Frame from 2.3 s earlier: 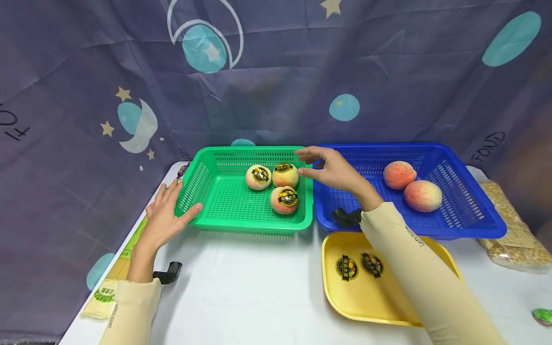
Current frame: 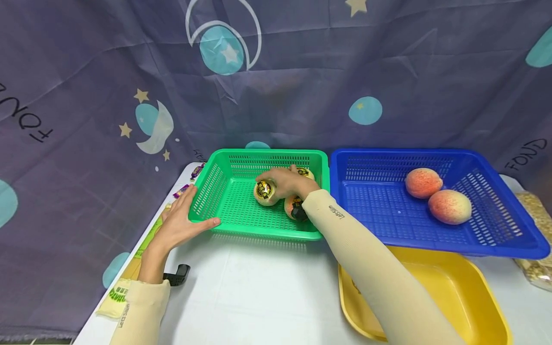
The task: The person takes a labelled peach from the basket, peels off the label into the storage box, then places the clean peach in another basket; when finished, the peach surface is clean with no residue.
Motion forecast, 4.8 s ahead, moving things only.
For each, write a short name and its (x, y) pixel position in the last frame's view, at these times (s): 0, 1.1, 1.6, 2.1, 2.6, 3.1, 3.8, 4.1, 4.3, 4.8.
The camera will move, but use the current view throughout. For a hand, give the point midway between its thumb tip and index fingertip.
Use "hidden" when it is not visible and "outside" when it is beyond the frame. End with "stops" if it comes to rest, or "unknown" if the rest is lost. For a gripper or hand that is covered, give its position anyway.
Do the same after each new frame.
pale yellow peach: (266, 193) (271, 192) (297, 214) (304, 250) (308, 282) (306, 276) (307, 276) (308, 281) (307, 281) (307, 276)
black and gold fruit label: (264, 190) (270, 185) (297, 207) (305, 244) (305, 278) (304, 274) (306, 274) (309, 282) (310, 283) (316, 274)
right hand: (269, 192) (274, 190) (300, 214) (309, 250) (311, 283) (309, 277) (315, 276) (309, 274) (310, 275) (323, 270)

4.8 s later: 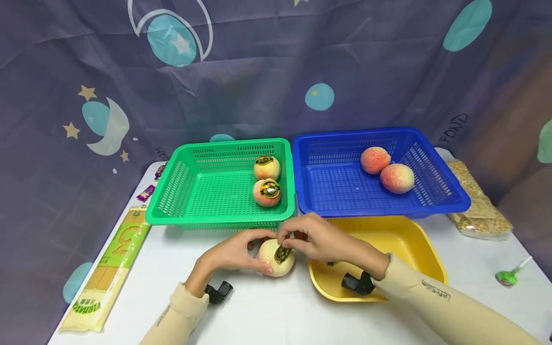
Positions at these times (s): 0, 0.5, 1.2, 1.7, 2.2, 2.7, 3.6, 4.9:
pale yellow peach: (276, 257) (276, 256) (278, 256) (277, 255) (277, 255) (277, 256) (292, 244) (373, 185)
black and gold fruit label: (282, 252) (327, 250) (345, 269) (339, 280) stops
left hand: (285, 257) (286, 256) (287, 255) (287, 255) (286, 256) (286, 257) (300, 242) (388, 184)
right hand: (290, 248) (327, 241) (350, 263) (349, 277) (349, 277) (369, 238) (443, 181) (441, 183)

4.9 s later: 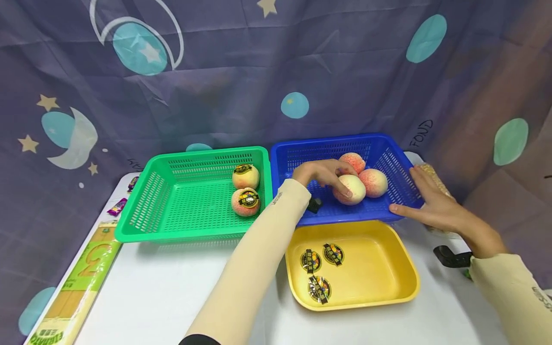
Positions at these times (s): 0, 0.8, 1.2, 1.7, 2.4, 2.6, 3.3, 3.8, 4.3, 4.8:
reddish peach: (245, 202) (245, 202) (245, 202) (245, 202) (245, 202) (245, 202) (245, 202) (245, 202) (244, 204) (234, 215)
black and gold fruit label: (248, 198) (248, 198) (248, 198) (248, 198) (248, 198) (248, 198) (248, 198) (248, 198) (247, 202) (235, 220)
left hand: (363, 188) (363, 192) (357, 187) (343, 182) (216, 180) (187, 192) (150, 210) stops
right hand: (411, 186) (412, 187) (412, 187) (412, 186) (413, 181) (404, 171) (296, 166) (239, 183) (233, 192) (236, 212)

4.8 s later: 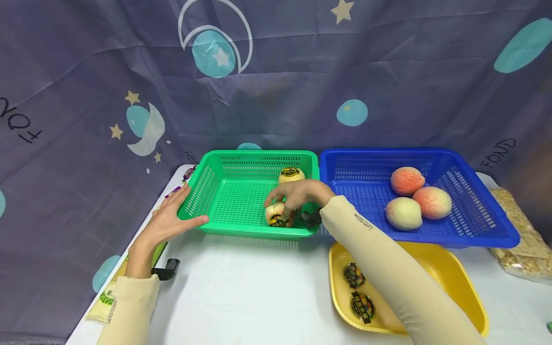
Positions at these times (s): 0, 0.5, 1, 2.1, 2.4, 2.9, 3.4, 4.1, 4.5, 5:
reddish peach: (279, 216) (263, 214) (266, 214) (265, 200) (270, 198) (295, 230) (297, 278) (296, 269) (296, 271) (298, 275)
black and gold fruit label: (279, 221) (259, 214) (262, 216) (264, 197) (271, 195) (297, 225) (296, 278) (294, 265) (296, 267) (301, 274)
left hand: (204, 201) (204, 201) (204, 201) (205, 201) (205, 202) (223, 206) (262, 251) (294, 269) (305, 271) (307, 275)
right hand: (282, 213) (269, 207) (269, 212) (265, 200) (271, 197) (295, 229) (295, 280) (301, 266) (300, 269) (295, 271)

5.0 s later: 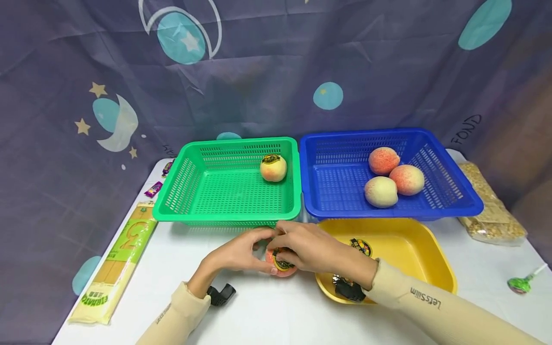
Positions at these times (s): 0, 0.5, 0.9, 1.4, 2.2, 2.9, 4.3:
reddish peach: (281, 260) (280, 262) (278, 257) (278, 256) (278, 256) (277, 259) (369, 149)
black and gold fruit label: (283, 259) (283, 263) (287, 257) (367, 252) (375, 282) stops
left hand: (290, 259) (289, 263) (286, 257) (287, 257) (288, 257) (286, 260) (379, 147)
right hand: (278, 257) (284, 258) (294, 253) (372, 245) (382, 278) (392, 253) (450, 184)

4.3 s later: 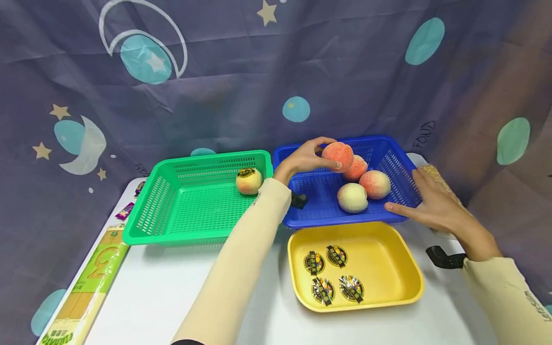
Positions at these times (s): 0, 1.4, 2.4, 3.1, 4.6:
reddish peach: (337, 157) (332, 183) stops
left hand: (347, 154) (345, 168) (198, 180) (155, 216) (157, 216)

